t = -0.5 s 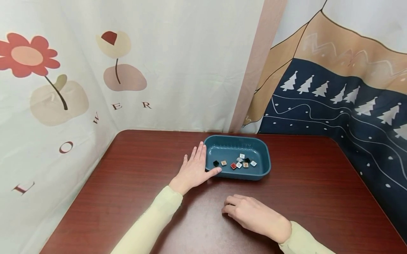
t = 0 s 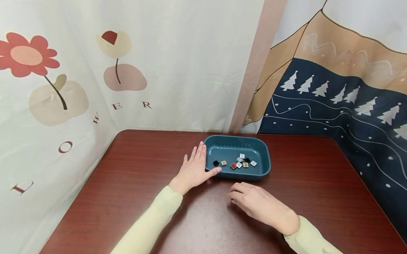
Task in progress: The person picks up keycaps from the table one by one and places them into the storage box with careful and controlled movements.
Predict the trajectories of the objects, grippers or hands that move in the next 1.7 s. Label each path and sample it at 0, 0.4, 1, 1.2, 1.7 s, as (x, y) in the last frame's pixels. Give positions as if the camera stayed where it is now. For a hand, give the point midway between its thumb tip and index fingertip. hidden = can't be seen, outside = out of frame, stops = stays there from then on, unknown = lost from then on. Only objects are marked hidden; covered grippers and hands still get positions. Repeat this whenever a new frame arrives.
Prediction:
right hand: (225, 202) (230, 182) (231, 161) (231, 157) (230, 156)

